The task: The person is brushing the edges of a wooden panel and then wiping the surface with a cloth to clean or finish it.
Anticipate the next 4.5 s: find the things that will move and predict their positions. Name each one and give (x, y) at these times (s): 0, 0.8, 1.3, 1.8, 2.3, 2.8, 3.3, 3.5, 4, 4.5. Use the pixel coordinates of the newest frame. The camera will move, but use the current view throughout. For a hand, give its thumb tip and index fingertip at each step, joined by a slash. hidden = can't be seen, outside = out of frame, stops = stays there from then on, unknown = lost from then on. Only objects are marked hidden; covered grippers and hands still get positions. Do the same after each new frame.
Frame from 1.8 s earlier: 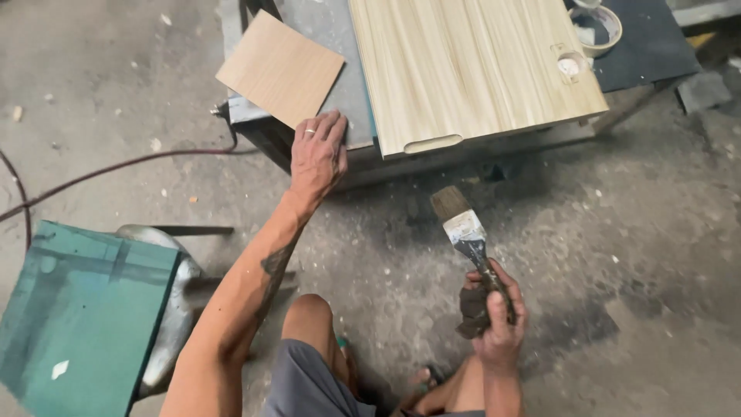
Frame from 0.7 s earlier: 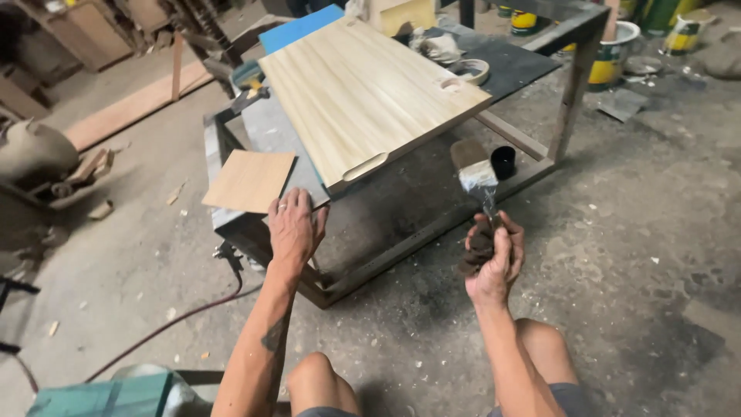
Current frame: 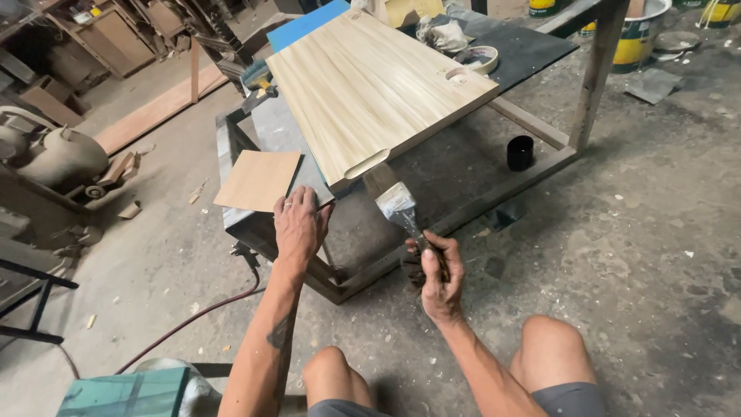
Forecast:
paintbrush bunched with a dark rag: (406, 221) (401, 256) (456, 271) (563, 242) (580, 240) (518, 162) (440, 192) (453, 194) (390, 231) (345, 262)
small square wood veneer sheet: (258, 181) (258, 181) (218, 179) (400, 231) (437, 206) (402, 310) (401, 314) (402, 313) (397, 322) (403, 324)
left hand: (332, 208)/(313, 195) (311, 206)/(293, 196) (244, 225)/(248, 229) (374, 274)/(372, 280) (411, 242)/(407, 252) (373, 336)/(367, 347) (372, 339)/(370, 348) (372, 339)/(370, 349) stops
right hand: (427, 249)/(423, 234) (429, 290)/(424, 270) (483, 305)/(480, 288) (579, 278)/(585, 267) (592, 281)/(599, 270) (527, 196)/(529, 182) (453, 231)/(454, 215) (464, 238)/(469, 218) (407, 268)/(408, 249) (361, 301)/(361, 282)

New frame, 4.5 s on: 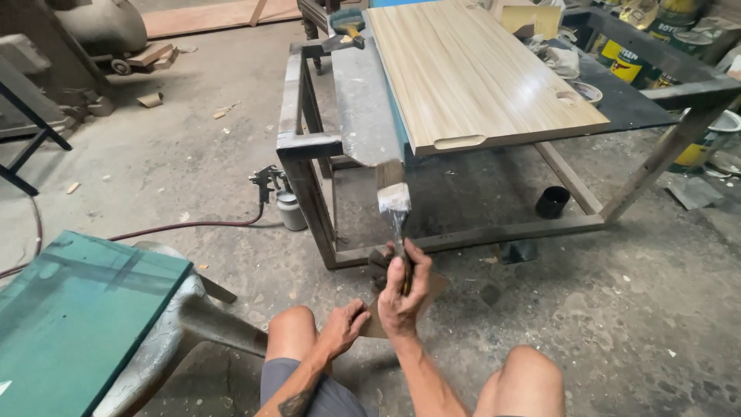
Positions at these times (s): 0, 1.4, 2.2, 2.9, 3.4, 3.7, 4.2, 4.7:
paintbrush bunched with a dark rag: (396, 220) (481, 199) (574, 189) (478, 183) (527, 198) (512, 201) (555, 281) (557, 285)
small square wood veneer sheet: (399, 306) (405, 309) (411, 311) (406, 313) (409, 313) (407, 313) (356, 280) (338, 129)
left hand: (368, 313)/(357, 320) (370, 316)/(367, 321) (373, 315)/(368, 321) (372, 319)/(364, 324) (372, 318)/(366, 323) (370, 319)/(365, 323) (326, 310)/(329, 314) (317, 154)/(317, 156)
right hand: (397, 262)/(402, 246) (486, 238)/(492, 225) (553, 226)/(577, 209) (467, 226)/(483, 204) (532, 237)/(538, 220) (513, 239)/(517, 223) (566, 311)/(564, 300) (571, 318)/(569, 302)

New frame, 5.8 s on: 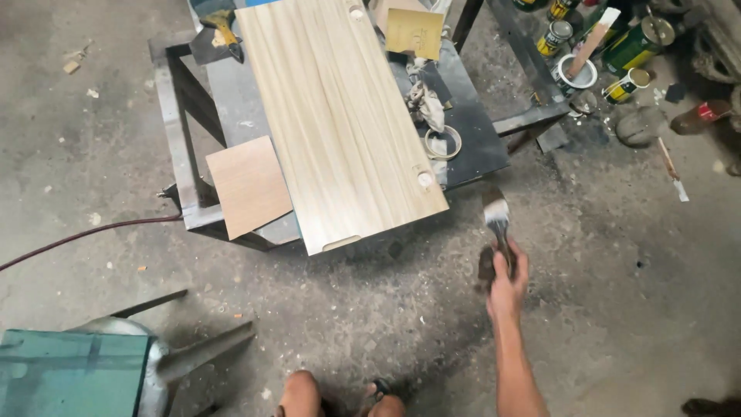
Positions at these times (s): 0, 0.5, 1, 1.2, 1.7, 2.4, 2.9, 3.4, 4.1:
paintbrush bunched with a dark rag: (498, 228) (465, 127) (468, 128) stops
small stained white cloth: (428, 108) (428, 108) (430, 102) (427, 109) (450, 72) (265, 298) (93, 324) (82, 293) (11, 124)
right hand: (498, 252)/(507, 241) (458, 146)/(466, 125) (440, 98)/(446, 92) (430, 113)/(442, 103) (470, 71)/(464, 78) (321, 338)/(255, 300) (133, 339)/(122, 301) (129, 238)/(132, 235) (17, 147)/(44, 137)

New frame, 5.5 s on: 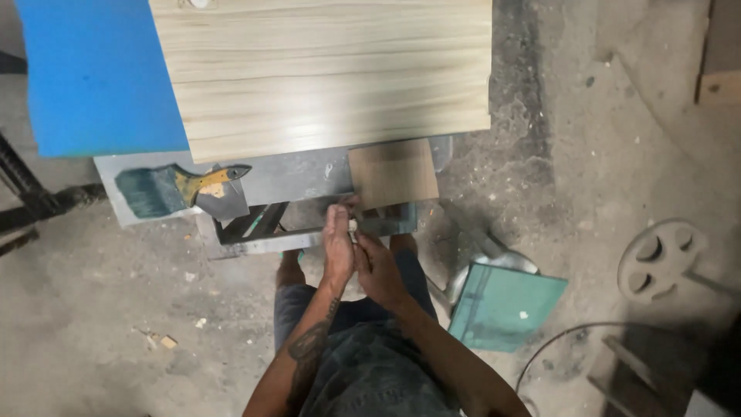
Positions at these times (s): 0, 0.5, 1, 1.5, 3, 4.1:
small stained white cloth: (353, 229) (333, 259) (350, 218) (334, 229) (447, 180) (326, 157)
left hand: (342, 203)/(357, 207) (310, 197)/(331, 190) (339, 233)/(342, 221) (328, 218)/(321, 199) (276, 307)/(286, 300) (276, 312)/(268, 298)
right hand: (354, 245)/(345, 239) (329, 242)/(321, 248) (353, 221)/(349, 215) (338, 233)/(341, 206) (448, 172)/(464, 164) (326, 184)/(326, 145)

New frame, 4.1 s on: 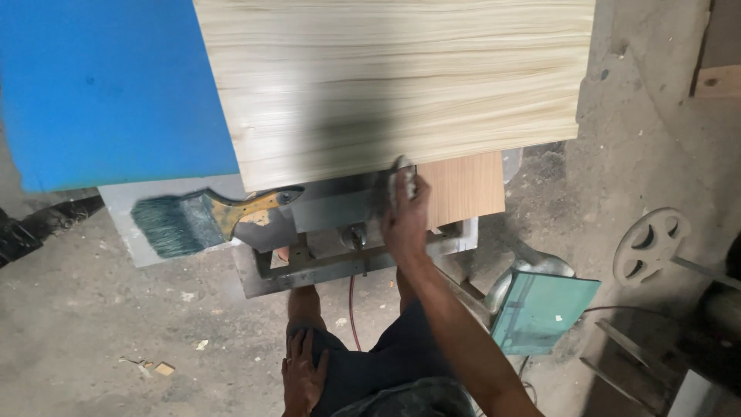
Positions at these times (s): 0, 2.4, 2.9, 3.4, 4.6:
small stained white cloth: (401, 177) (582, 134) (377, 171) (427, 196) (598, 267)
right hand: (397, 209)/(405, 165) (578, 140)/(601, 132) (372, 191)/(384, 163) (428, 191)/(435, 182) (600, 269)/(581, 252)

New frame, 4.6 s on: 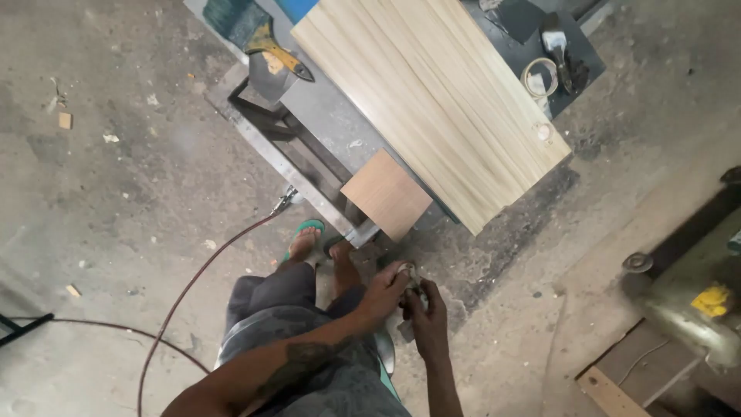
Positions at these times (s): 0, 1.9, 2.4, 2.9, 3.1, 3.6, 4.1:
small stained white cloth: (411, 290) (297, 24) (309, 56) (286, 34) (317, 84) (280, 33) (347, 112)
left hand: (409, 271)/(411, 268) (485, 254)/(447, 268) unknown
right hand: (410, 291)/(411, 278) (298, 21)/(282, 14) (322, 59)/(315, 56) (289, 32)/(276, 30) (324, 85)/(318, 83) (288, 32)/(272, 27) (359, 109)/(348, 111)

